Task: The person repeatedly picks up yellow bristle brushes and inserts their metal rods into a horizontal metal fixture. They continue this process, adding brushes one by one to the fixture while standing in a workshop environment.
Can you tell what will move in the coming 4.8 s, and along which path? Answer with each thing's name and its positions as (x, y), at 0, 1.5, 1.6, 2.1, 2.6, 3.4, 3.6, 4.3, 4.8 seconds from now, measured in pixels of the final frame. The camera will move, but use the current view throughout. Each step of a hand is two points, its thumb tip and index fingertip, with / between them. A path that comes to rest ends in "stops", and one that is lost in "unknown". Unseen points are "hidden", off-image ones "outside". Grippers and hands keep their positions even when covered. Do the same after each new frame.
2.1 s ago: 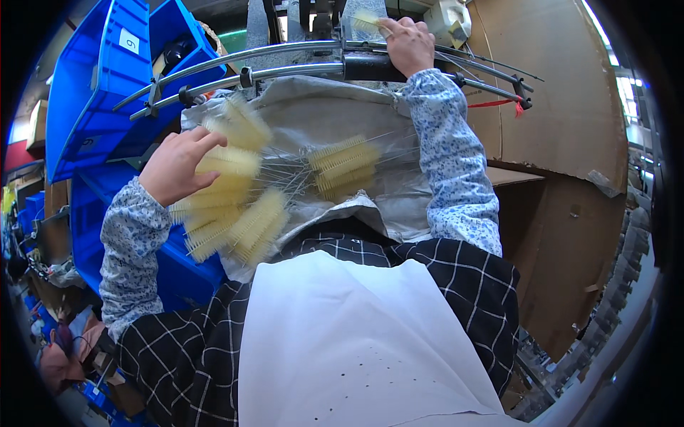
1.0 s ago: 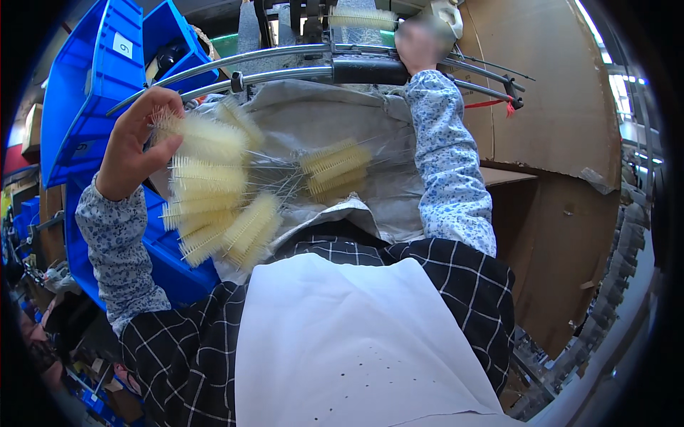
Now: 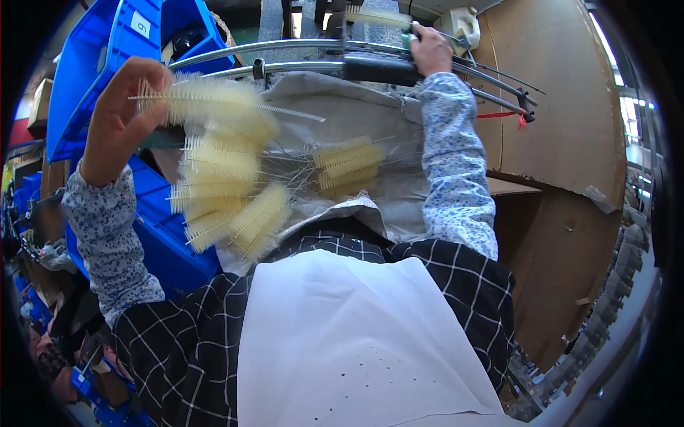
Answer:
sliding metal carriage with black grip: (381, 69) (380, 68) (380, 68) (380, 68) (380, 68) (386, 69) (377, 69) (337, 63) (389, 71)
yellow bristle brush: (377, 17) (350, 160) stops
yellow bristle brush: (200, 101) (370, 21) (372, 21) (371, 20) (372, 21) (380, 18) (372, 16) (336, 11) (398, 19)
yellow bristle brush: (219, 160) (221, 159) (222, 159) (230, 148) (219, 135) (216, 124) (217, 120) (218, 119) (256, 131)
left hand: (160, 109)/(166, 78) (199, 175)/(206, 147) (196, 172)/(203, 150) (202, 153)/(206, 142) (192, 144)/(199, 123) (189, 135)/(198, 111) (193, 130)/(199, 106) (188, 124)/(192, 98) (209, 122)/(221, 89)
right hand: (412, 35)/(413, 25) (390, 31)/(384, 17) (392, 32)/(386, 18) (391, 31)/(386, 17) (391, 32)/(385, 19) (418, 40)/(425, 25) (409, 37)/(412, 23) (380, 29)/(379, 22) (440, 31)/(436, 25)

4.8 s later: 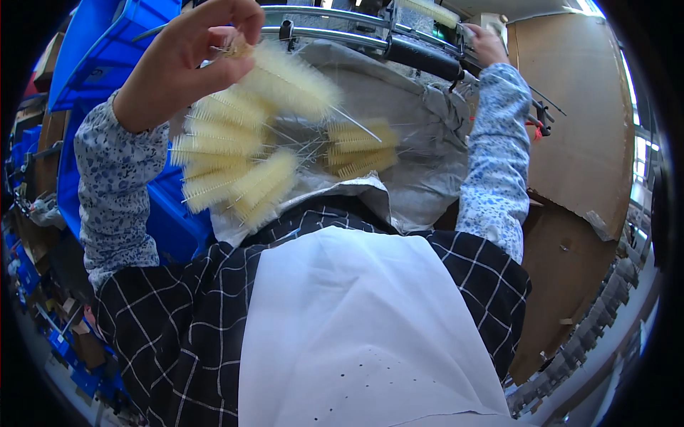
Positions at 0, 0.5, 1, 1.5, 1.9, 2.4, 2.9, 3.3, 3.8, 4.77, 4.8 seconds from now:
sliding metal carriage with black grip: (424, 59) (424, 59) (424, 59) (424, 59) (424, 59) (426, 56) (352, 35) (374, 41) (423, 56) stops
yellow bristle brush: (431, 11) (410, 57) (369, 147) (369, 147) (369, 147) (369, 147) (369, 147) (369, 147) (369, 147) hidden hidden
yellow bristle brush: (286, 81) (341, 93) (407, 6) (407, 6) (404, 3) (422, 8) outside outside (448, 19) (367, 132) (367, 132)
yellow bristle brush: (264, 178) (264, 178) (275, 178) (265, 175) (247, 171) (228, 162) (221, 163) (232, 163) (268, 143) (412, 9) (412, 9)
left hand: (233, 68)/(254, 36) (336, 100)/(354, 66) (262, 209)/(268, 169) (243, 201)/(247, 174) (226, 196)/(217, 169) (201, 191)/(188, 157) (197, 194)/(181, 160) (198, 196)/(179, 164) (229, 172)/(214, 142) (260, 223)/(270, 190) (259, 223)/(269, 189)
right hand: (471, 29)/(468, 24) (362, 115)/(344, 98) (423, 18)/(417, 5) (420, 16)/(415, 4) (413, 10)/(407, 1) (453, 33)/(461, 20) (398, 10)/(400, 5) (415, 18)/(418, 9) (483, 36)/(477, 26) (434, 25)/(436, 15) (433, 24)/(434, 14)

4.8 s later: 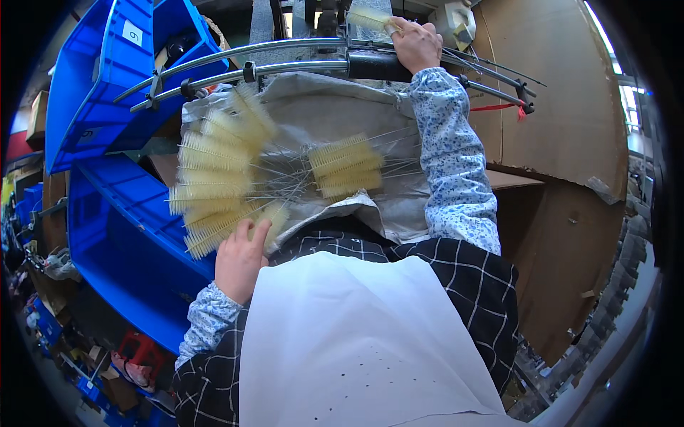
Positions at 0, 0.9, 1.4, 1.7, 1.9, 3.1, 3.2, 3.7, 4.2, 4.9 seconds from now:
sliding metal carriage with black grip: (381, 67) (381, 67) (356, 64) (294, 68) (302, 67) (383, 69) (383, 69) (383, 69) (383, 69) (341, 67)
yellow bristle brush: (371, 19) (375, 15) (355, 12) (301, 11) (308, 11) (337, 113) (339, 123) stops
yellow bristle brush: (267, 222) (241, 210) (221, 208) (217, 204) (220, 201) (270, 149) (337, 36) (367, 20) (379, 16) (340, 13)
yellow bristle brush: hidden hidden hidden hidden hidden hidden (231, 218) (230, 215) (209, 225) (219, 211)
left hand: (261, 255)/(265, 222) (224, 229)/(214, 195) (195, 220)/(178, 182) (189, 219)/(169, 183) (189, 218)/(169, 180) (237, 206)/(212, 164) (222, 221)/(206, 184) (207, 233)/(204, 209) (206, 234)/(194, 215) (194, 237)/(179, 215)
right hand: (393, 30)/(393, 19) (403, 26)/(407, 10) (392, 28)/(395, 16) (341, 24)/(344, 14) (349, 24)/(351, 14) (318, 139)/(298, 125) (372, 59)/(359, 44) (385, 29)/(380, 19) (405, 27)/(401, 9) (385, 34)/(382, 22)

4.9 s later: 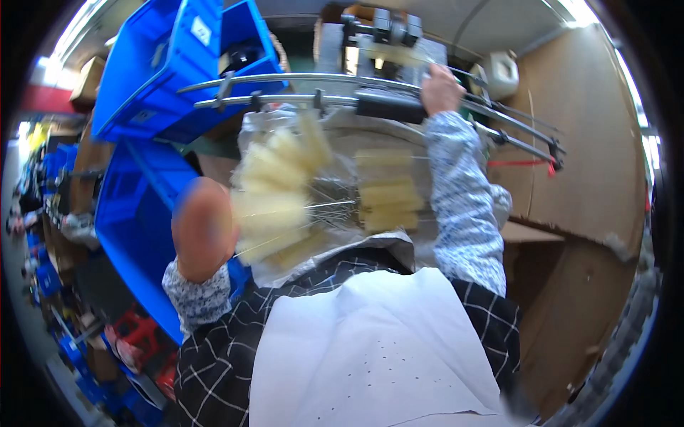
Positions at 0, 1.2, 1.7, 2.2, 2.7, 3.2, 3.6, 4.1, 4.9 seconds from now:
sliding metal carriage with black grip: (390, 106) (436, 118) (436, 118) (436, 118) (436, 118) (436, 118) (425, 114) (361, 107) (439, 120)
yellow bristle brush: (393, 54) (440, 75) (423, 113) (393, 175) (393, 175) (393, 175) (393, 175) (393, 175) hidden
yellow bristle brush: (267, 210) (291, 176) (348, 168) (427, 69) (426, 69) (431, 66) (423, 62) (371, 52) (458, 71)
yellow bristle brush: hidden hidden hidden (278, 174) (266, 182) (260, 189) (251, 181) (260, 179) (288, 154)
left hand: (235, 230)/(228, 206) (253, 185)/(252, 161) (329, 183)/(328, 156) (261, 184)/(262, 159) (238, 184)/(236, 163) (226, 194)/(222, 171) (217, 190)/(211, 165) (226, 185)/(220, 161) (253, 153)/(257, 130)
right hand: (432, 79)/(430, 68) (492, 107)/(484, 101) (383, 178)/(371, 157) (445, 81)/(440, 68) (439, 81)/(433, 68) (454, 77)/(455, 61) (455, 84)/(459, 70) (403, 71)/(407, 59) (495, 96)/(491, 90)

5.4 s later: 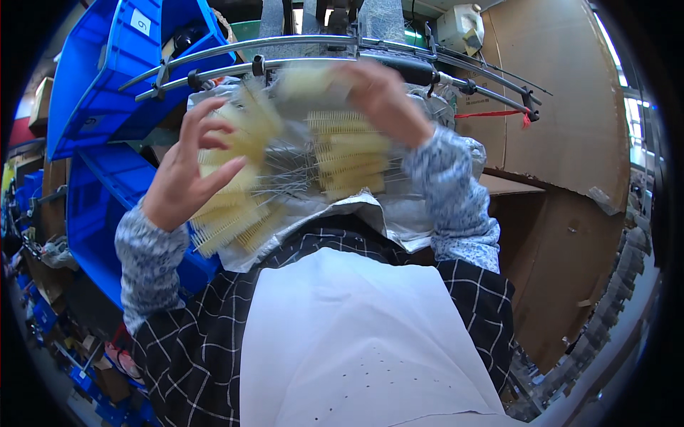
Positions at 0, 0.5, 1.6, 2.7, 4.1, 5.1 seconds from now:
sliding metal carriage with black grip: (398, 69) (398, 69) (358, 61) (389, 67) (389, 67) (304, 60)
yellow bristle brush: (307, 82) (377, 18) (361, 11) (401, 19) (348, 149) (348, 149)
yellow bristle brush: (219, 178) (228, 174) (193, 165) (228, 134) (370, 12) (311, 5)
yellow bristle brush: hidden hidden (209, 202) (209, 202) (207, 169) (200, 167)
left hand: (238, 162)/(232, 120) (200, 191)/(201, 166) (164, 192)/(155, 159) (188, 146)/(188, 108) (168, 191)/(161, 167) (168, 190)/(160, 159)
right hand: (349, 83)/(337, 71) (400, 28)/(388, 15) (396, 30)/(398, 17) (449, 33)/(447, 27) (386, 19)/(379, 7) (356, 22)/(359, 11)

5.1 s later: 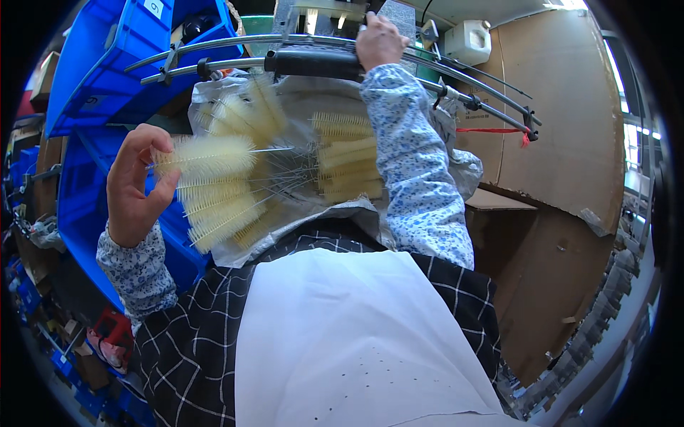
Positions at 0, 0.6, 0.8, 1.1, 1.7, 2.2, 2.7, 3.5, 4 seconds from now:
sliding metal carriage with black grip: (315, 62) (401, 77) (397, 77) (397, 77) (397, 77) (397, 77) (401, 76) (344, 64) (401, 78)
yellow bristle brush: (326, 7) (405, 24) (407, 26) (390, 110) (353, 152) stops
yellow bristle brush: (205, 158) (197, 129) (242, 115) (314, 104) (394, 29) (386, 18) (400, 25) (350, 8) (408, 27)
yellow bristle brush: hidden (213, 194) (213, 194) (214, 195) (216, 197) (221, 178) (178, 160) (188, 150) (218, 141)
left hand: (170, 178)/(165, 146) (156, 142)/(155, 116) (195, 116)/(200, 92) (271, 103)/(272, 82) (200, 212)/(195, 183) (199, 193)/(199, 172) (142, 176)/(137, 150) (144, 170)/(138, 136) (169, 137)/(179, 108)
right hand: (368, 29)/(372, 18) (444, 41)/(445, 34) (452, 44)/(450, 41) (444, 98)/(438, 69) (413, 42)/(409, 28) (409, 35)/(398, 20) (431, 46)/(438, 33) (390, 31)/(392, 24) (455, 43)/(454, 37)

